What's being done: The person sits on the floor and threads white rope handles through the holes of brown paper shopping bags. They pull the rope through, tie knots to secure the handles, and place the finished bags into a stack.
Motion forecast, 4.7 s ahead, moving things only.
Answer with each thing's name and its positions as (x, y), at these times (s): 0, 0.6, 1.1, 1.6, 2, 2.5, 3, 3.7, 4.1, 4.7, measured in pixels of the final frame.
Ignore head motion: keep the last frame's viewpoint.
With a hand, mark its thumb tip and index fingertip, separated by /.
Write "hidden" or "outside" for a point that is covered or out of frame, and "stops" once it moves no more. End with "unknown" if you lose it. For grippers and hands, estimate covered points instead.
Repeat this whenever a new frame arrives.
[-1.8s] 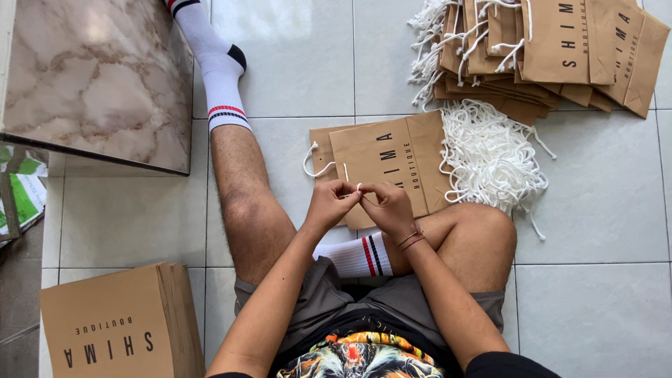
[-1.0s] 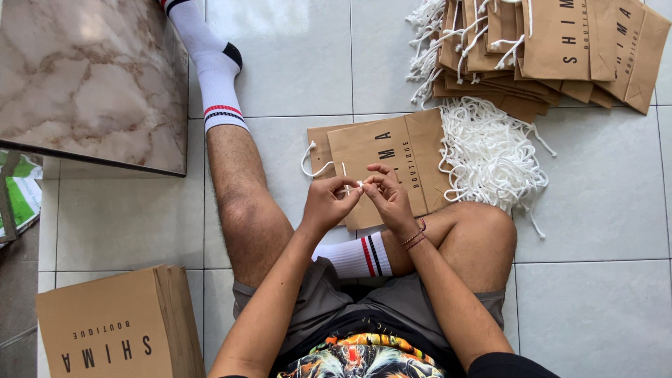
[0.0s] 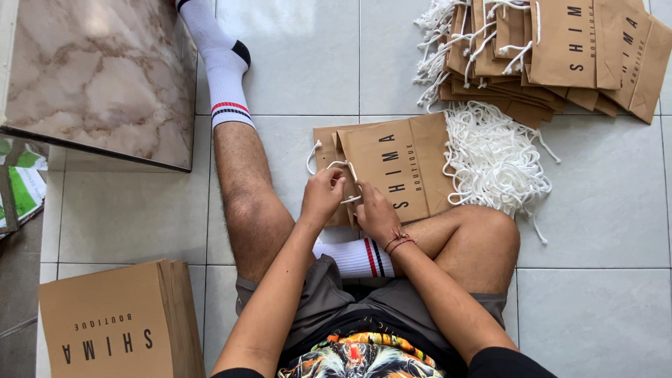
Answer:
brown paper shopping bag: (397, 168) (396, 168) (398, 165) (387, 164) (364, 151) (556, 35) (565, 38) stops
brown paper shopping bag: (323, 150) (323, 150) (323, 150) (323, 150) (323, 150) (380, 174) (376, 173) (389, 177) (394, 171) (394, 169)
white rope handle: (346, 181) (330, 165) (357, 199) (349, 203) (337, 183) (484, 58) (510, 50) stops
white rope handle: hidden hidden hidden hidden hidden hidden hidden (432, 158) (419, 186) (415, 185)
left hand: (344, 179)/(343, 172) (290, 160)/(291, 162) (356, 198)/(356, 196) (340, 182)/(342, 177) (324, 173)/(329, 163) (346, 185)/(329, 175) (333, 199)/(323, 183) (353, 203)/(343, 189) (362, 178)/(362, 180) (361, 189)/(352, 177)
right hand: (364, 205)/(356, 183) (372, 205)/(366, 204) (363, 208)/(363, 205) (366, 212)/(370, 226) (380, 195)/(390, 178) (522, 119)/(517, 116) (448, 177)/(449, 174) (428, 161)/(423, 157) (368, 190)/(368, 180) (365, 190)/(363, 185)

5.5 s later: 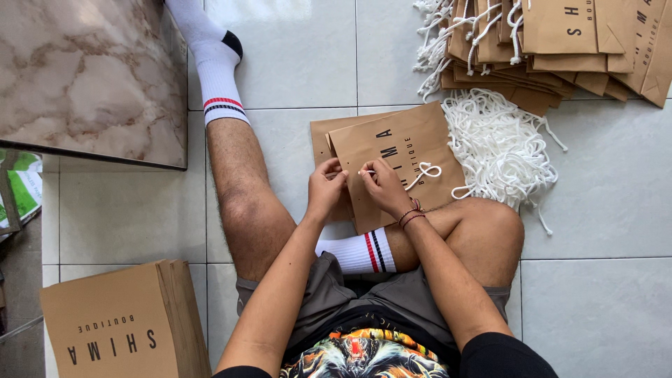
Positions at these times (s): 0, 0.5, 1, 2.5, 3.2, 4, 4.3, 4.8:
white rope handle: (417, 176) (416, 175) (414, 174) (366, 158) (365, 162) (355, 173) (358, 194) (408, 154)
left hand: (348, 172)/(340, 159) (364, 175)/(361, 158) (355, 169)/(357, 164) (362, 176)/(359, 175) (366, 177)/(366, 173) (351, 174)/(345, 167) (337, 176)/(327, 166) (337, 177)/(330, 167)
right hand: (363, 171)/(364, 172) (368, 163)/(367, 164) (364, 176)/(356, 162) (361, 178)/(357, 168) (370, 169)/(368, 169) (364, 167)/(364, 163) (371, 176)/(369, 153) (486, 147)/(488, 143)

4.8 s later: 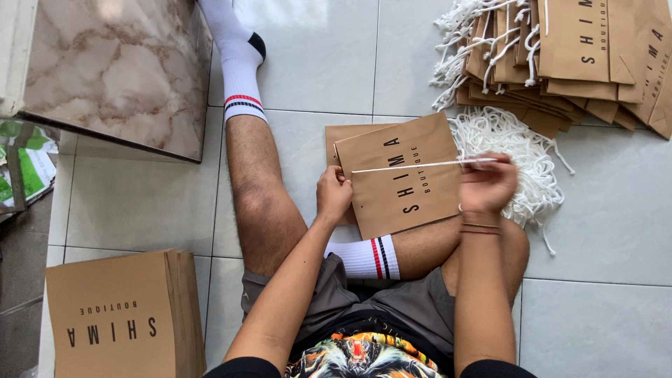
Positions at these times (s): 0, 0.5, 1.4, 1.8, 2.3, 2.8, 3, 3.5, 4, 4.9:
brown paper shopping bag: (399, 175) (401, 174) (402, 176) (402, 176) (410, 174) (411, 174) stops
white rope handle: (420, 165) (381, 174) (381, 179) (382, 178) (388, 178) (386, 175) (386, 173) (386, 171) (356, 180) (369, 189)
left hand: (347, 182)/(342, 172) (353, 176)/(348, 161) (371, 205)/(372, 189) (365, 203)/(358, 190) (361, 201)/(361, 196) (364, 198)/(361, 193) (368, 203)/(365, 195) (365, 202)/(356, 204) (341, 157)/(345, 160) (375, 202)/(374, 199)
right hand: (498, 163)/(500, 160) (384, 191)/(385, 184) (374, 209)/(377, 199) (374, 205)/(370, 201) (372, 199)/(374, 199) (368, 204)/(369, 203) (374, 205)/(368, 202) (378, 202)/(371, 195) (366, 215)/(362, 200) (373, 202)/(371, 191)

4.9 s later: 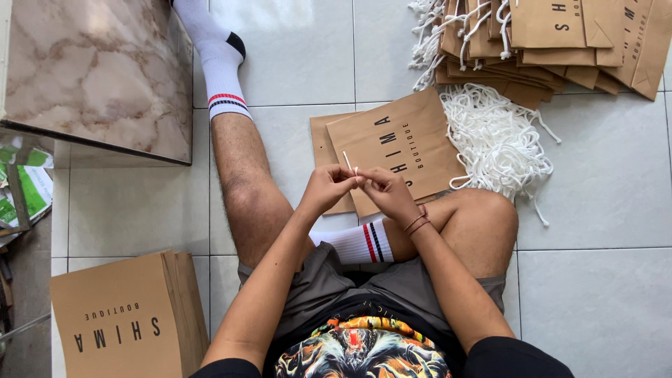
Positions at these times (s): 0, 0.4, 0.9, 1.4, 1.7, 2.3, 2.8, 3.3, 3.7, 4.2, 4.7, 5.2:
brown paper shopping bag: (395, 149) (395, 149) (395, 149) (395, 149) (391, 151) (376, 156) (380, 163) (382, 162) (382, 162) (382, 162) (382, 162) (394, 160)
white rope handle: (353, 170) (356, 169) (360, 164) (343, 159) (331, 156) (300, 99) (297, 130) stops
white rope handle: hidden hidden hidden hidden hidden (496, 144) (439, 156) (373, 161) (379, 167) (400, 167) (399, 166) (408, 165)
left hand: (359, 181)/(358, 179) (359, 174)/(359, 175) (361, 176)/(361, 171) (359, 175)/(344, 164) (354, 180)/(345, 181) (286, 149)/(309, 156) (336, 175)/(327, 152) (349, 170)/(348, 163) (340, 173)/(341, 169) (357, 174)/(357, 169) (349, 177)/(345, 170) (355, 175)/(349, 158)
right hand: (357, 181)/(354, 171) (363, 172)/(362, 171) (368, 169)/(366, 169) (378, 164)/(374, 162) (454, 172)/(461, 173) (499, 131)/(503, 127) (392, 162)/(386, 155) (395, 162)/(392, 156) (413, 163)/(402, 154) (359, 180)/(358, 172) (360, 175)/(359, 174) (362, 159)/(361, 161)

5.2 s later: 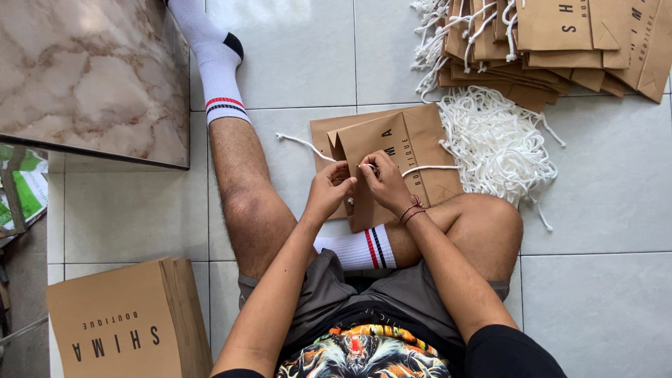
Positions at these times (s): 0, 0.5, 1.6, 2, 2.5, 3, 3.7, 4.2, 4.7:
brown paper shopping bag: (397, 165) (398, 163) (388, 159) (388, 159) (388, 159) (388, 159) (388, 159) (382, 161) (392, 161)
white rope handle: (412, 170) (413, 170) (350, 172) (359, 187) (360, 172) (361, 171) (359, 167) (353, 154) (370, 168)
left hand: (357, 180)/(351, 163) (352, 169)/(356, 163) (332, 156)/(345, 160) (352, 179)/(355, 170) (361, 178)/(360, 180) (362, 178)/(363, 174) (359, 172)/(358, 166) (343, 180)/(323, 158) (356, 178)/(345, 162)
right hand: (364, 164)/(363, 166) (358, 177)/(357, 167) (351, 181)/(349, 163) (365, 176)/(359, 165) (363, 178)/(362, 176) (366, 170)/(365, 168) (348, 185)/(357, 170) (429, 141)/(435, 129) (369, 163)/(364, 157)

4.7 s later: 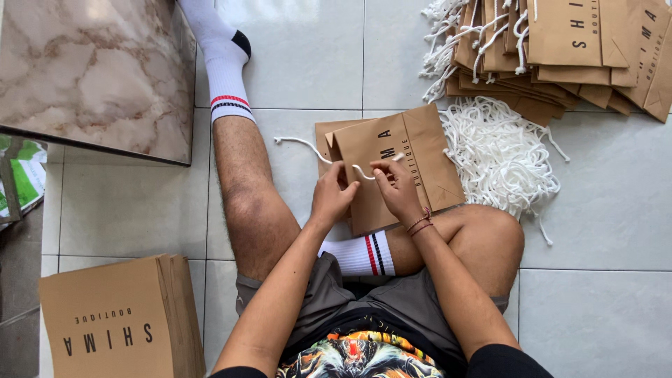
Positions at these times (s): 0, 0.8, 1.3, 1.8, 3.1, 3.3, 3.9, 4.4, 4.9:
white rope handle: (374, 174) (388, 154) (370, 171) (369, 170) (368, 167) (368, 167) (348, 181) (358, 185) (362, 185)
left hand: (360, 184)/(349, 167) (343, 175)/(334, 161) (367, 189)/(366, 182) (356, 190)/(347, 176) (351, 193)/(353, 192) (352, 193)/(349, 198) (319, 163)/(324, 161) (354, 191)/(360, 181) (366, 191)/(363, 189)
right hand: (373, 170)/(369, 163) (393, 168)/(405, 154) (367, 197)/(367, 177) (360, 193)/(359, 188) (360, 197)/(354, 195) (361, 196)/(354, 194) (358, 204)/(355, 193) (363, 187)/(361, 176) (368, 190)/(364, 189)

